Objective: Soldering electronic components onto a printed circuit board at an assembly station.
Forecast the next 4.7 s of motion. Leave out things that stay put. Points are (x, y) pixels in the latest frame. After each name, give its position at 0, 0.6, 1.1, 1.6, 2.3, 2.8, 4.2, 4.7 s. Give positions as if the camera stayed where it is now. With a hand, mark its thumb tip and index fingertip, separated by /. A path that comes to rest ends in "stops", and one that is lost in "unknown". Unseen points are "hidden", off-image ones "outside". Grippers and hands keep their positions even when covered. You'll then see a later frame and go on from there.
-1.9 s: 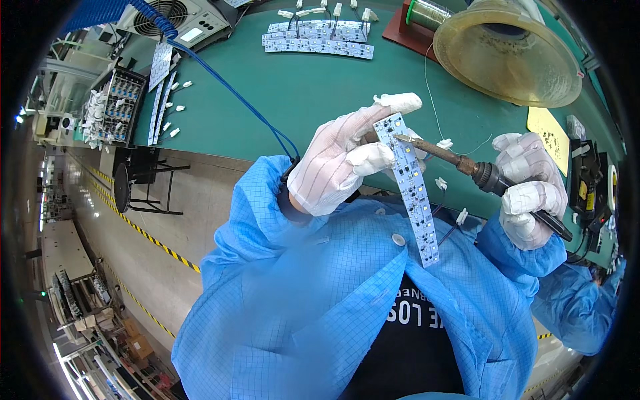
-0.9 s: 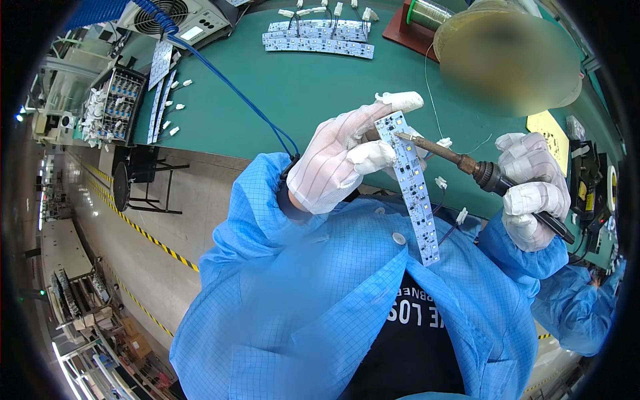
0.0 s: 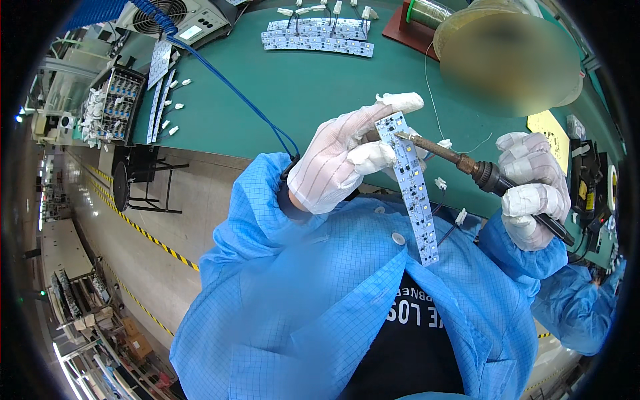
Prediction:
black-handled soldering iron: (487, 177) (490, 179) (490, 180) (491, 180) (490, 180) (494, 179) (495, 180) (524, 174)
right hand: (508, 241)/(506, 206) (509, 246)/(507, 210) (511, 244)/(507, 209) (511, 250)/(508, 209) (508, 245)/(507, 210) (512, 245)/(512, 210) (509, 242)/(511, 211) (528, 230)/(530, 203)

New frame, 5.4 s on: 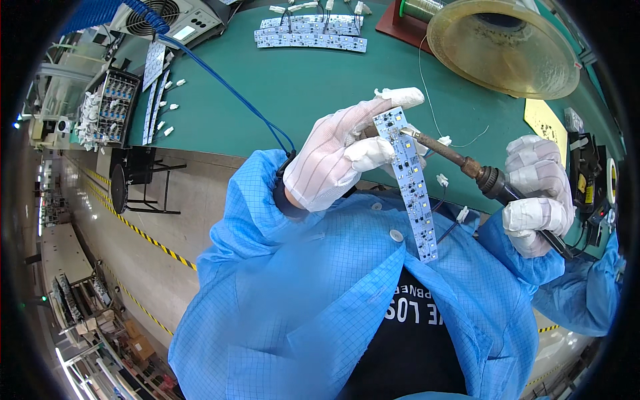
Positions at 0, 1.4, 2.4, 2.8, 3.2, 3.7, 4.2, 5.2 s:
long white LED circuit board with wired connectors: (411, 183) (412, 184) (415, 183) (401, 176) (372, 155) (476, 169) (497, 171) (495, 166)
black-handled soldering iron: (491, 182) (500, 185) (497, 167) (538, 174) (579, 151) (531, 171) (539, 172) (515, 191)
thin silver solder wire: (431, 108) (431, 108) (431, 108) (431, 108) (431, 108) (431, 108) (407, 75) (394, 100)
left hand: (389, 145)/(405, 100) (390, 147)/(411, 103) (396, 150)/(416, 101) (374, 141)/(390, 94) (302, 142)/(303, 89) (455, 188)/(460, 139) (437, 142)/(434, 131) (420, 147)/(421, 138)
right hand: (502, 251)/(502, 219) (514, 255)/(512, 219) (522, 239)/(514, 197) (566, 236)/(555, 201) (585, 155)/(578, 141) (504, 207)/(526, 195) (529, 191)/(534, 176) (529, 221)/(520, 195)

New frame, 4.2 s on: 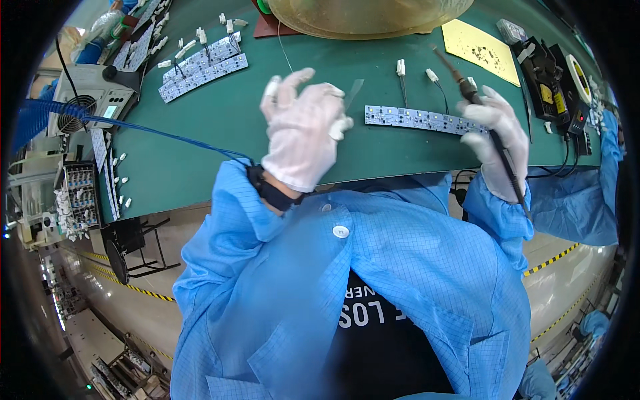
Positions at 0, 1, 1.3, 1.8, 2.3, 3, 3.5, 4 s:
black-handled soldering iron: (477, 103) (448, 137) (440, 135) (442, 134) (435, 136) (432, 137) (451, 133) (434, 135)
thin silver solder wire: (291, 69) (288, 99) (293, 91) stops
left hand: (344, 121)/(338, 111) (329, 134)/(327, 125) (342, 131)/(345, 128) stops
right hand: (473, 129)/(472, 110) (477, 167)/(459, 138) (463, 161)/(451, 138) (472, 161)/(456, 131) (463, 159)/(449, 134) (453, 165)/(448, 138) (491, 158)/(470, 125) (463, 144)/(450, 130)

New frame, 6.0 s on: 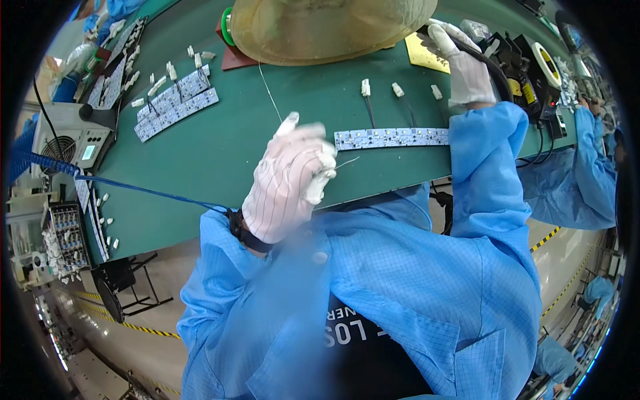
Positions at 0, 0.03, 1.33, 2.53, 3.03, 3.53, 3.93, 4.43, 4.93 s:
long white LED circuit board with wired connectors: (394, 137) (394, 137) (281, 135) (327, 152) (307, 146) (330, 158) (341, 147) (316, 127) (316, 127)
black-handled soldering iron: (470, 52) (472, 51) (418, 139) (399, 130) (326, 153) (381, 74) (357, 101) (400, 104) (419, 109)
thin silver solder wire: (277, 112) (276, 110) (231, 98) (245, 135) (232, 140) (216, 144) (265, 156) (222, 128) (227, 94)
left hand: (322, 170)/(324, 165) (322, 171)/(323, 166) (268, 123)/(265, 113) (280, 165)/(277, 162) (239, 164)/(238, 158) (222, 173)/(221, 171) (306, 207)/(305, 198) (273, 158)/(271, 158) (284, 130)/(278, 128)
right hand: (445, 31)/(438, 22) (441, 31)/(435, 22) (446, 177)/(427, 146) (377, 183)/(387, 151) (336, 203)/(317, 170) (390, 112)/(366, 99) (367, 141)/(364, 106) (424, 115)/(408, 101) (466, 114)/(430, 97)

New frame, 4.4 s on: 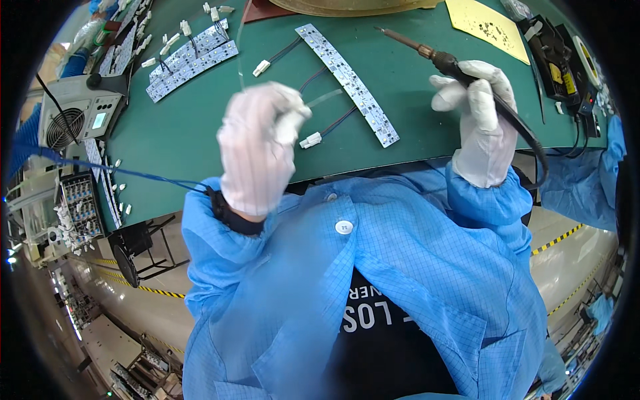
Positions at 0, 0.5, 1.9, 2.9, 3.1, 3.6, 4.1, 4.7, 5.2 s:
long white LED circuit board with wired connectors: (351, 82) (351, 82) (351, 82) (351, 82) (351, 82) (351, 82) (351, 82) (339, 89) (367, 99)
black-handled soldering iron: (448, 65) (465, 74) (459, 82) (440, 101) (437, 101) (439, 91) (449, 66) (487, 74) (416, 62)
thin silver solder wire: (241, 78) (248, 43) (256, 51) (257, 53) (258, 52) (255, 53) (291, 52) (255, 81) (301, 105)
left hand: (300, 112)/(298, 111) (313, 83)/(307, 80) (328, 103)/(320, 94) (326, 104)/(322, 97) (327, 104)/(323, 97) (325, 102)/(316, 96) (276, 62)/(271, 54) (321, 127)/(296, 94) (367, 181)/(372, 121)
right hand: (475, 80)/(456, 63) (517, 88)/(476, 64) (504, 79)/(467, 73) (480, 110)/(451, 91) (479, 111)/(450, 92) (482, 103)/(454, 87) (465, 95)/(454, 79) (452, 109)/(467, 78) (386, 135)/(404, 79)

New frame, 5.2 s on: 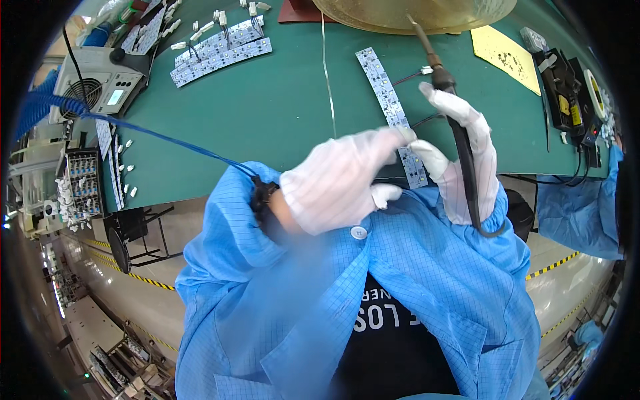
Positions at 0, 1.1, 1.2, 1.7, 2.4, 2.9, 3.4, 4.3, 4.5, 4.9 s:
black-handled soldering iron: (445, 85) (482, 124) (488, 117) (483, 99) (459, 69) (506, 97) (492, 107) (490, 107) (493, 103) (558, 122)
thin silver solder wire: (332, 110) (304, 102) (318, 87) (382, 45) (414, 93) (396, 65) (401, 69) (405, 72) (401, 74) (397, 76)
left hand: (385, 190)/(396, 133) (316, 145)/(313, 134) (331, 133)/(329, 122) (364, 50)/(362, 44) (392, 98)/(395, 82) (368, 76)/(365, 67) (377, 77)/(373, 68) (377, 80)/(372, 70) (371, 76)/(368, 69) (368, 79)/(364, 75)
right hand: (410, 148)/(433, 99) (478, 158)/(480, 134) (497, 151)/(491, 121) (518, 104)/(489, 91) (440, 103)/(451, 87) (529, 126)/(503, 102) (537, 110)/(504, 101) (537, 109)/(502, 102) (545, 116)/(502, 103) (562, 130)/(558, 123)

